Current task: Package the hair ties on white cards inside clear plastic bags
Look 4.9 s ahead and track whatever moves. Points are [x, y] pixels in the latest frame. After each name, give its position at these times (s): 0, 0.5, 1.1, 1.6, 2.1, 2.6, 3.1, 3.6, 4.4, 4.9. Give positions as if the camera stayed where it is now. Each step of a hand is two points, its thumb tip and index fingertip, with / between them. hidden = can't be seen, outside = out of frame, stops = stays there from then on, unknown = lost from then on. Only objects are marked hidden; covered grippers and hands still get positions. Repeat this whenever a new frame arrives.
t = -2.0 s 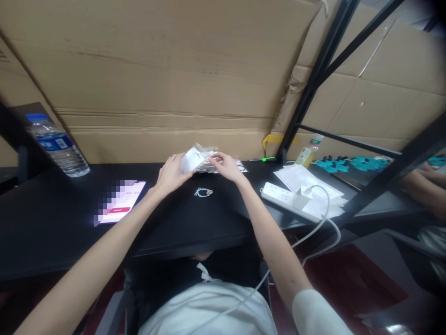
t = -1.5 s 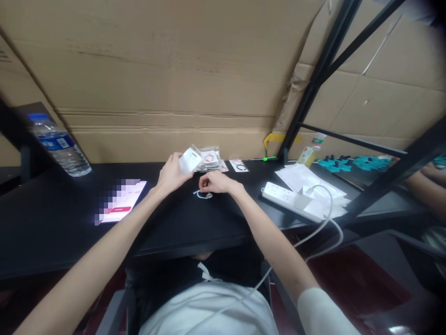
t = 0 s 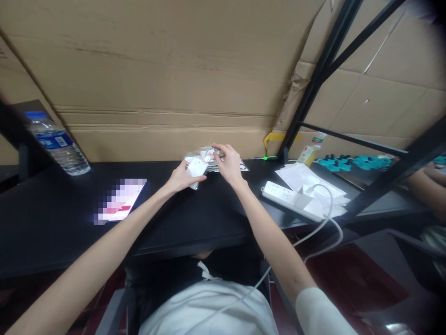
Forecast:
pale blue hair tie with charm: [210, 154] [207, 157] [205, 162] [202, 161] [201, 164] [203, 171] [201, 176] [201, 180] [197, 177] [198, 176]
left hand: [205, 177]/[193, 165] [206, 177]/[192, 164] [198, 158]/[206, 163] [196, 158]/[210, 159] [192, 153]/[209, 160] [193, 158]/[209, 161] [193, 157]/[210, 163] [196, 158]/[211, 165] [190, 153]/[208, 157] [187, 153]/[206, 157]
right hand: [214, 152]/[211, 147] [211, 154]/[207, 149] [208, 156]/[205, 155] [206, 156]/[206, 153] [205, 158]/[204, 152] [214, 155]/[209, 145] [200, 157]/[201, 158] [199, 173]/[210, 173] [197, 172]/[204, 173] [195, 176]/[199, 176]

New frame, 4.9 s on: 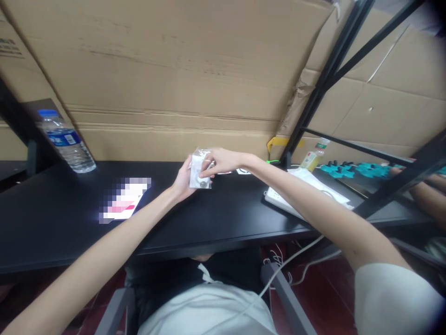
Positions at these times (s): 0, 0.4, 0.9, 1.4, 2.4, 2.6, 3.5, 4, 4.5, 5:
right hand: [201, 178]/[204, 178] [200, 165]/[203, 169] [202, 173]/[208, 173] [202, 180]/[203, 176] [204, 180]/[202, 170] [203, 182]/[200, 173] [201, 177]/[202, 161] [203, 181]/[203, 168] [205, 179]/[202, 170] [210, 165]/[207, 157]

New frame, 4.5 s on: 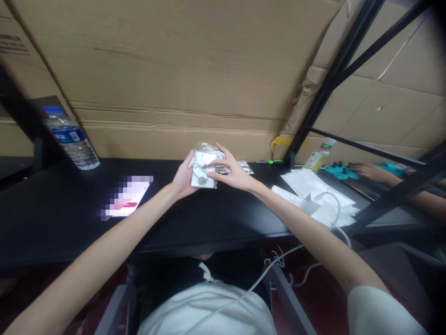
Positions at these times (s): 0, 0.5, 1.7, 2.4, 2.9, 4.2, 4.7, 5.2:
clear plastic bag: [205, 167] [205, 170] [210, 181] [213, 180] [209, 176] [212, 173] [207, 171] [201, 169]
white backing card: [204, 169] [205, 172] [210, 181] [212, 181] [209, 177] [212, 175] [207, 172] [201, 169]
pale blue hair tie with charm: [202, 175] [204, 176] [210, 182] [212, 181] [208, 178] [212, 177] [206, 175] [201, 171]
left hand: [196, 151]/[217, 152] [198, 153]/[219, 158] [210, 163]/[209, 160] [207, 161]/[208, 161] [206, 160]/[206, 161] [209, 161]/[205, 158] [205, 160]/[199, 158] [196, 159]/[192, 157]
right hand: [208, 178]/[205, 169] [213, 163]/[209, 156] [216, 165]/[212, 166] [217, 164]/[212, 164] [217, 167]/[212, 161] [219, 163]/[216, 162] [220, 164]/[215, 163] [211, 175]/[207, 176]

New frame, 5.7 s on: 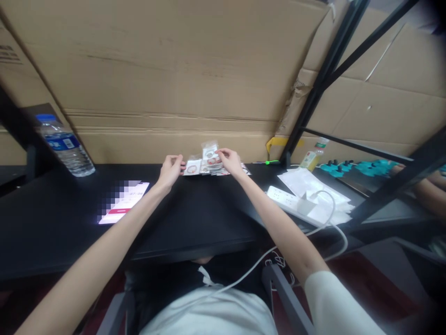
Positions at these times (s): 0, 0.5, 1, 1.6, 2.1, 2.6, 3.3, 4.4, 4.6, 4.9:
clear plastic bag: [211, 154] [208, 160] [200, 162] [195, 163] stops
white backing card: [211, 155] [208, 161] [200, 163] [195, 164] stops
pale blue hair tie with charm: [211, 155] [207, 160] [200, 163] [194, 165] stops
clear plastic bag: [193, 166] [191, 166] [187, 167] [181, 166] stops
white backing card: [193, 167] [191, 168] [187, 169] [181, 168] stops
peach hair tie: [192, 169] [190, 169] hidden hidden [180, 174] stops
left hand: [181, 156]/[180, 159] [185, 156]/[183, 158] [188, 167]/[184, 164] [188, 182]/[187, 170] [194, 205]/[190, 191] [192, 197]/[183, 179] [158, 199]/[166, 192] [186, 207]/[179, 195] [183, 202]/[171, 189] [186, 202]/[167, 185]
right hand: [217, 152]/[214, 153] [213, 164]/[211, 160] [213, 168]/[210, 161] [214, 172]/[211, 163] [201, 210]/[203, 195] [204, 198]/[211, 180] [237, 196]/[225, 189] [201, 208]/[207, 194] [201, 208]/[207, 194] unknown

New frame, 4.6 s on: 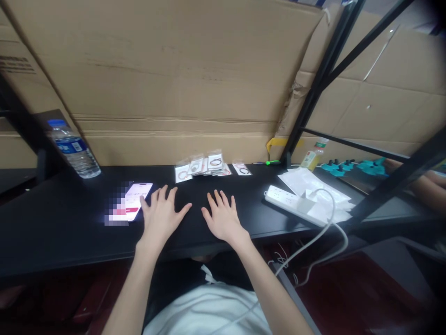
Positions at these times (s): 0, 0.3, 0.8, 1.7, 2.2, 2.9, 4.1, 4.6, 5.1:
clear plastic bag: [197, 165] [197, 165] [197, 165] [197, 165] [203, 164] [208, 173] [184, 163] [170, 169] [170, 171]
white backing card: [197, 166] [197, 166] [197, 166] [197, 166] [203, 165] [208, 173] [217, 180] [214, 172] [193, 201]
pale blue hair tie with charm: [196, 167] [196, 167] [196, 167] [196, 167] [203, 169] [202, 176] [222, 190] [218, 196] [218, 196]
left hand: [186, 202]/[175, 189] [189, 201]/[170, 185] [190, 202]/[169, 185] [198, 180]/[188, 171] [207, 178]/[189, 155] [201, 185]/[203, 164] [178, 167]/[178, 165] [168, 179]/[169, 176] [176, 178]/[175, 177]

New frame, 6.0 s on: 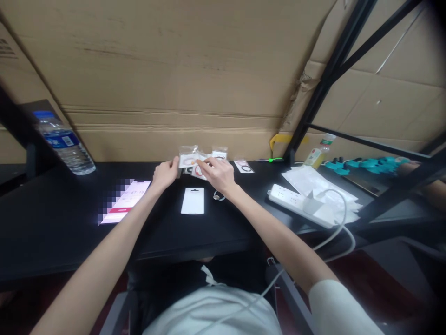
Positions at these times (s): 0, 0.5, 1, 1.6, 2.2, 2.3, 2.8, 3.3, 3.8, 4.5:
clear plastic bag: [189, 158] [188, 160] [200, 171] [198, 176] [195, 182] [195, 182] [194, 183] [192, 185] [190, 182] [184, 162]
white backing card: [189, 161] [188, 162] [199, 172] [197, 178] [194, 183] [195, 183] [194, 183] [192, 185] [212, 171] [191, 199]
peach hair tie: [188, 162] [187, 167] [198, 177] [196, 182] [192, 188] [193, 188] [192, 187] [192, 189] [193, 188] [182, 168]
packaged red hair tie: [199, 171] [205, 182] [216, 184] [216, 184] [216, 184] [216, 184] [216, 184] [216, 184] [216, 184] hidden
left hand: [179, 159]/[179, 168] [193, 166]/[196, 161] [196, 162]/[208, 169] [197, 163]/[211, 176] [199, 168]/[210, 182] [199, 168]/[210, 183] [199, 169]/[209, 182] [200, 169]/[209, 184] [195, 168]/[203, 180] [183, 151]/[193, 161]
right hand: [201, 166]/[196, 162] [210, 170]/[203, 167] [217, 162]/[212, 159] [212, 168]/[212, 168] [213, 179]/[207, 177] [212, 178]/[205, 176] [207, 182]/[204, 182] [206, 184]/[200, 182] [217, 171]/[218, 171] [201, 197]/[200, 194]

